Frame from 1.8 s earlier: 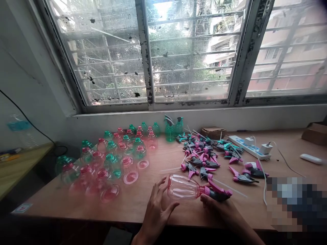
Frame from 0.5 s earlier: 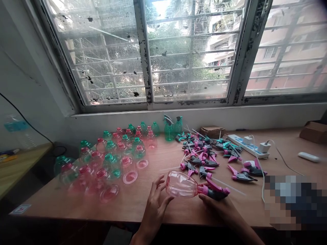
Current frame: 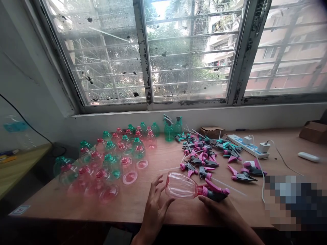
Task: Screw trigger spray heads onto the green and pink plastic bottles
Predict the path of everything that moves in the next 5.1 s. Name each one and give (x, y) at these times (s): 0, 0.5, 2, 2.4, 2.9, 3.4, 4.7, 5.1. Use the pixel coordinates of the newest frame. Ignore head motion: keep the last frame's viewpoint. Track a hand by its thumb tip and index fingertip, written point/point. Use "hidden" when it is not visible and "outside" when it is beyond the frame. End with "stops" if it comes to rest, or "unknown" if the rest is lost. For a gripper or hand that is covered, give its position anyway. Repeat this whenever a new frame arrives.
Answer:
right hand: (200, 195)/(201, 195) (200, 195)/(201, 192) (199, 197)/(203, 205) (199, 196)/(202, 201) (200, 195)/(202, 194) (201, 194)/(200, 189) (199, 198)/(201, 194) (199, 197)/(200, 192)

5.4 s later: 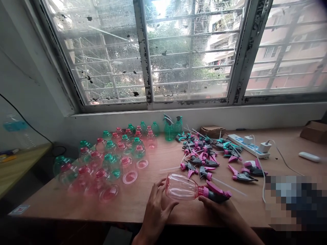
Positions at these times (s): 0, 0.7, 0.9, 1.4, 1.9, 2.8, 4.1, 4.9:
right hand: (199, 196)/(203, 200) (200, 195)/(200, 200) (200, 195)/(198, 194) (201, 194)/(199, 193) (201, 195)/(201, 199) (202, 194)/(203, 200) (200, 195)/(202, 199) (201, 193)/(203, 197)

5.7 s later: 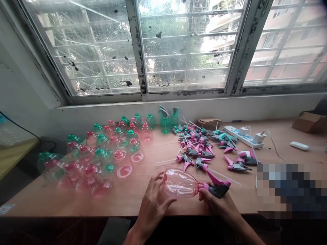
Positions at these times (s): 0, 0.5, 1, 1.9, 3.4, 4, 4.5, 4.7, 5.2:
left hand: (174, 196)/(169, 178) (173, 196)/(169, 178) (173, 195)/(168, 178) (171, 194)/(167, 175) (171, 192)/(169, 179) (170, 191)/(166, 174) (168, 190)/(167, 174) (170, 192)/(168, 175) (170, 192)/(167, 177)
right hand: (199, 188)/(202, 199) (201, 187)/(202, 195) (197, 189)/(199, 197) (198, 190)/(197, 198) (198, 188)/(196, 195) (198, 189)/(195, 194) (197, 190)/(198, 197) (199, 188)/(198, 195) (199, 188)/(197, 194)

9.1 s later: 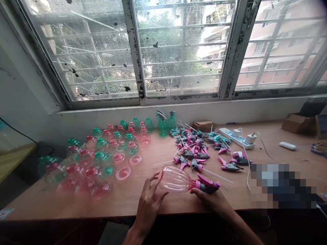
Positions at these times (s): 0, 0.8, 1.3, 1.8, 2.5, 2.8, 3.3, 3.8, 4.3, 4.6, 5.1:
left hand: (165, 190)/(164, 176) (167, 192)/(164, 175) (166, 191)/(165, 178) (165, 191)/(164, 177) (169, 196)/(164, 177) (166, 191)/(165, 176) (167, 193)/(164, 175) (168, 195)/(164, 177) (166, 192)/(164, 177) (167, 194)/(163, 180) (168, 196)/(165, 179)

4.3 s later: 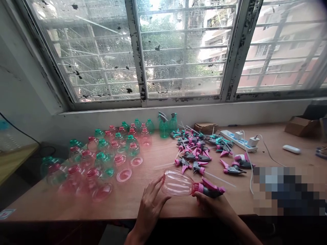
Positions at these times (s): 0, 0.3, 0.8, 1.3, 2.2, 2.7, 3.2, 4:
pink transparent plastic bottle: (178, 183) (178, 185) (178, 184) (178, 185) (179, 183) (178, 184) (180, 184) (178, 190)
right hand: (194, 192)/(196, 198) (195, 192)/(197, 195) (196, 191)/(198, 197) (196, 192)/(196, 193) (196, 190)/(194, 192) (196, 189)/(195, 192) (198, 188)/(195, 197) (199, 190)/(198, 208)

